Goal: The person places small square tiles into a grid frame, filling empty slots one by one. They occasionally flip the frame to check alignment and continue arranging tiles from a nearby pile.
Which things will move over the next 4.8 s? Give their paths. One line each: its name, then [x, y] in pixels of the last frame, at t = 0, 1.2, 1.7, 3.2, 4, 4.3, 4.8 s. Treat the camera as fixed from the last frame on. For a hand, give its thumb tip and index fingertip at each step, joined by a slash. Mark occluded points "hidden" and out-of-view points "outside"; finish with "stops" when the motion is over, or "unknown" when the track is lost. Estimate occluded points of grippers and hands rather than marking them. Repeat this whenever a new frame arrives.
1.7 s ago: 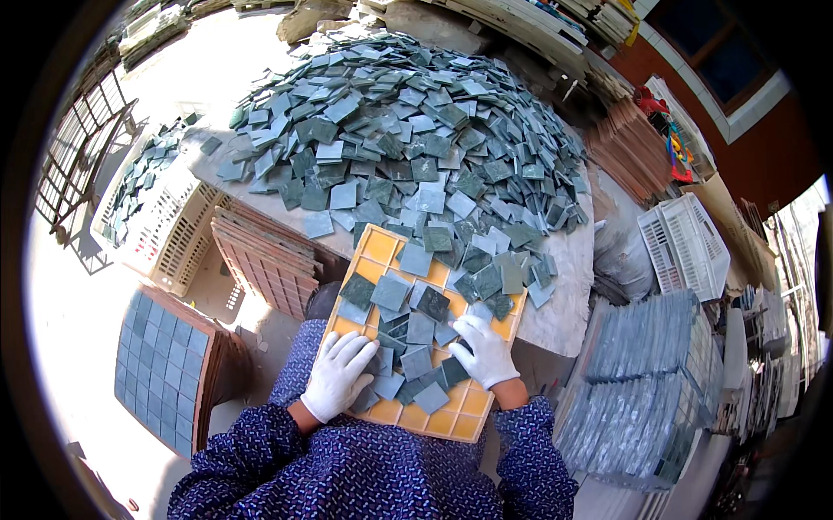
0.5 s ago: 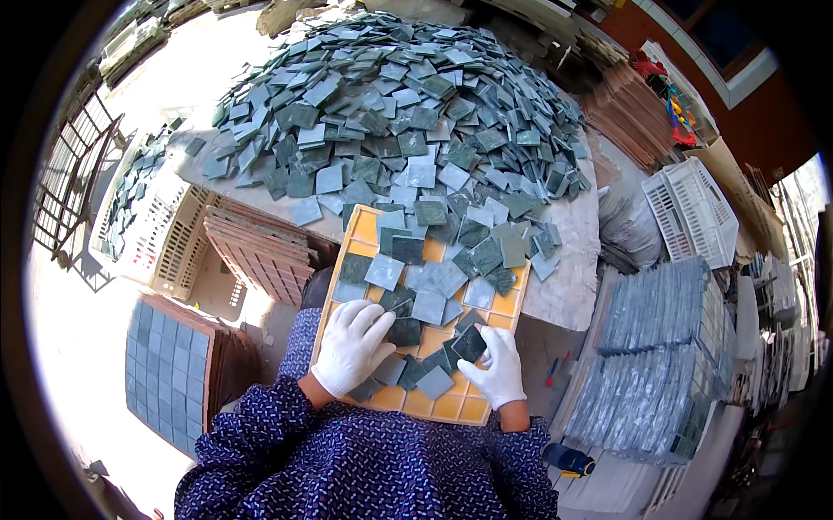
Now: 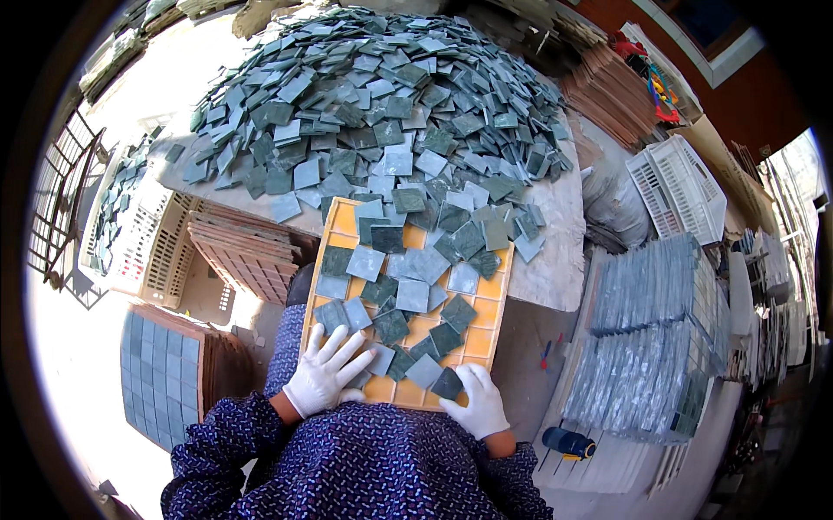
yellow grid frame: [409, 305] [408, 307] [403, 309] [405, 293] [384, 298] [398, 303] [398, 303]
dark green square tile: [448, 383] [466, 396] [457, 398] stops
dark green square tile: [387, 238] [387, 238] [387, 238] [383, 235] [292, 364] [297, 367] [303, 370]
left hand: [360, 395]/[371, 353] [346, 360]/[347, 323] [312, 339]/[291, 305] [320, 348]/[304, 313] [306, 376]/[295, 341] [308, 385]/[313, 346] [319, 380]/[312, 341]
right hand: [444, 400]/[455, 367] [465, 409]/[468, 386] [471, 391]/[483, 375] [400, 245]/[408, 225] [354, 362]/[351, 342] [416, 374]/[420, 357] [384, 376]/[398, 344]

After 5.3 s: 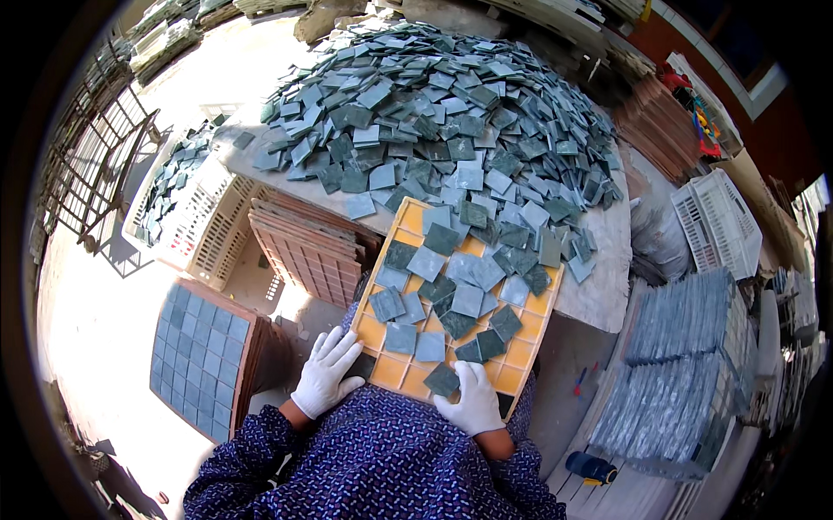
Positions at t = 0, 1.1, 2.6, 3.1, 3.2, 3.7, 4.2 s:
gray-green square tile: [400, 338] [397, 370] hidden [390, 368] stops
gray-green square tile: [431, 347] [431, 347] [432, 342] [448, 387] stops
dark green square tile: [442, 381] [438, 385] [489, 377] [473, 397] stops
dark green square tile: [489, 343] [489, 343] [489, 343] [489, 343] [489, 343] [489, 343] [499, 357]
left hand: [365, 380]/[361, 342] [389, 367]/[393, 352] [426, 360]/[433, 334] [434, 400]/[449, 370] [433, 404]/[448, 376] [436, 376]/[439, 347] [376, 308]/[378, 283]
right hand: [438, 393]/[455, 361] [438, 403]/[444, 368] [494, 388]/[497, 374] [473, 408]/[480, 387] [469, 410]/[476, 389] [473, 362]/[508, 339] [493, 370]/[513, 343]

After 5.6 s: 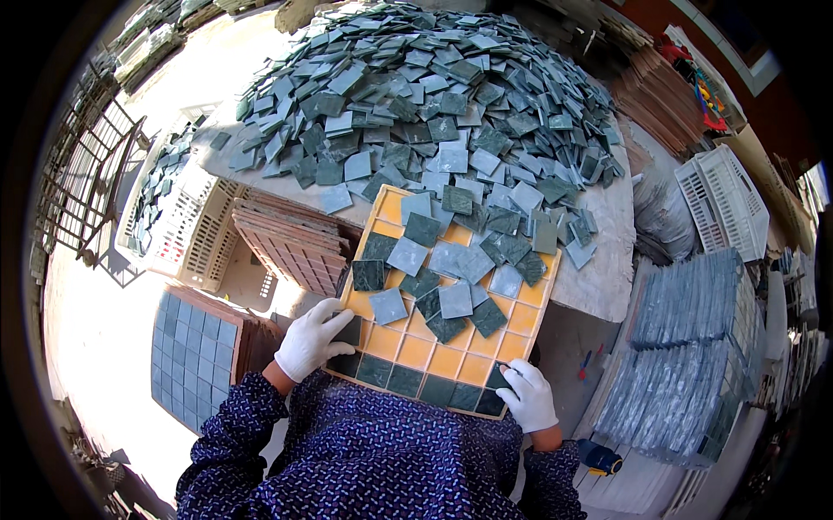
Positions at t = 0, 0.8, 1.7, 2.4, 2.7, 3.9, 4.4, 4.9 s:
dark green square tile: [445, 325] [445, 325] [382, 343] stops
dark green square tile: [487, 317] [484, 316] [470, 367] stops
gray-green square tile: [388, 307] [388, 307] [388, 307] [396, 302] [394, 303] [417, 351] [412, 351] hidden
gray-green square tile: [456, 300] [456, 300] [456, 300] [448, 317] [461, 334] [443, 361] stops
left hand: [350, 351]/[350, 315] [420, 356]/[416, 312] [370, 359]/[381, 334] [393, 322]/[388, 286] [391, 322]/[389, 289] [406, 362]/[418, 338] [395, 369]/[402, 358] [434, 329]/[438, 282]
right hand: [499, 392]/[504, 370] [479, 331]/[499, 300] [468, 383]/[477, 356] [457, 327]/[460, 297] [474, 329]/[474, 313] [446, 380]/[453, 365] [432, 377]/[437, 369] [457, 308]/[487, 275]

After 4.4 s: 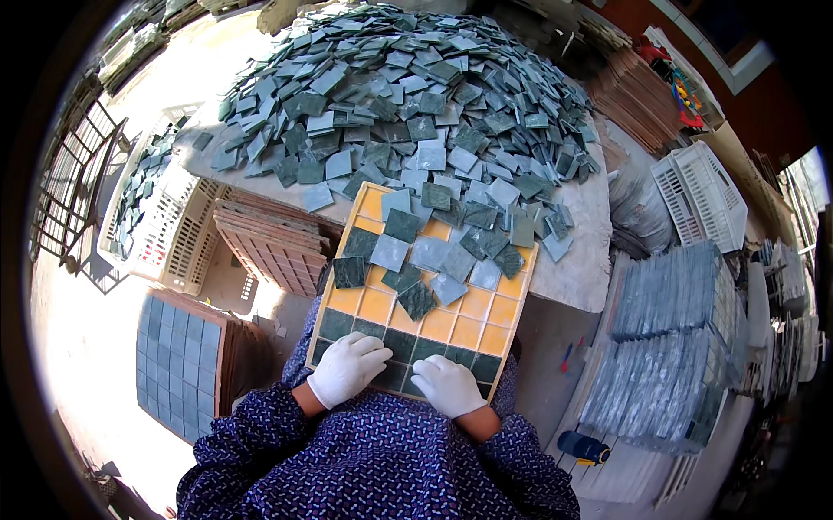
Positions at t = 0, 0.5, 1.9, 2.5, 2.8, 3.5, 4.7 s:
gray-green square tile: [448, 289] [452, 286] [487, 336] [494, 339] stops
dark green square tile: [402, 277] [407, 276] [387, 322] [414, 347] [415, 350] [424, 348] [444, 378]
left hand: [382, 364]/[389, 353] [419, 323]/[423, 277] [389, 338]/[393, 291] [411, 365]/[419, 330] [416, 367]/[420, 330] [402, 335]/[434, 341] [434, 398]/[446, 345]
right hand: [418, 372]/[423, 363] [441, 303]/[470, 271] [487, 353]/[497, 325] [497, 356]/[505, 330] [501, 348]/[508, 335] [491, 348]/[498, 333] [473, 356]/[458, 362]

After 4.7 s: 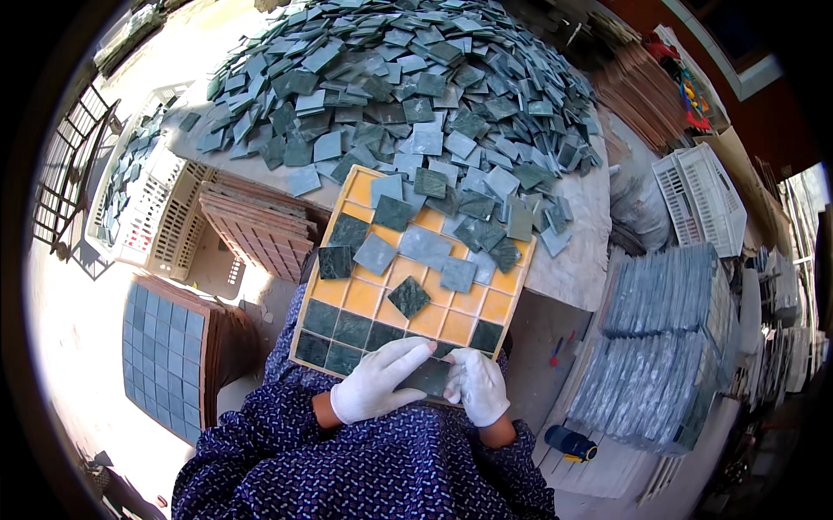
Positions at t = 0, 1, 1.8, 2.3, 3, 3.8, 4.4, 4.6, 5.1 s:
dark veined square tile: [335, 263] [335, 263] [335, 263] [335, 263] [335, 263] [335, 264] [320, 267] [316, 267] [319, 260]
dark veined square tile: [409, 298] [366, 317] [480, 272] [434, 311] [427, 276] [427, 276] [391, 256] [419, 275] [419, 275]
dark green square tile: [431, 377] [461, 325] stops
gray-green square tile: [457, 274] [457, 274] [450, 263] [444, 255] [398, 314] [394, 313] stops
left hand: [420, 396]/[434, 343] [370, 335]/[367, 289] [426, 281]/[445, 247] [451, 281]/[457, 234] [403, 302]/[405, 300] [332, 291]/[326, 260] [327, 287]/[319, 247] [322, 287]/[314, 247] [327, 283]/[319, 242]
right hand: [461, 353]/[445, 358] [470, 326]/[475, 313] [492, 269]/[490, 259] [440, 313]/[443, 297] [406, 340]/[419, 297] [407, 314]/[398, 293] [412, 253]/[409, 240] [391, 284]/[387, 266] [374, 318]/[382, 288]

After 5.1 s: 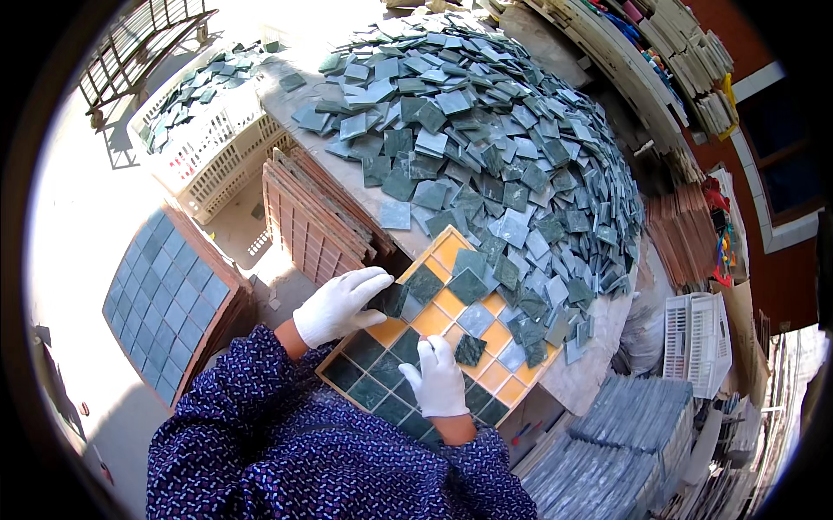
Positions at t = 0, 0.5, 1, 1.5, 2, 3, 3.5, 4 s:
dark veined square tile: [388, 299] [412, 273] [448, 268] stops
dark green square tile: [423, 283] [444, 283] [402, 315] [384, 325] hidden hidden [387, 329] hidden
dark green square tile: [467, 286] [467, 286] [467, 286] [467, 286] [467, 286] [464, 291] [441, 315] [427, 317]
left hand: [379, 318]/[390, 280] [409, 296]/[417, 256] [383, 287]/[388, 267] [381, 341]/[381, 291] [387, 356]/[390, 303] [409, 332]/[419, 281] [381, 364]/[385, 313] [408, 349]/[418, 298]
right hand: [404, 363]/[423, 340] [452, 294]/[460, 278] [405, 331]/[412, 317] [413, 319]/[427, 302] [412, 304]/[426, 294] [463, 297]/[481, 281] [446, 318]/[457, 304] [431, 319]/[439, 303]

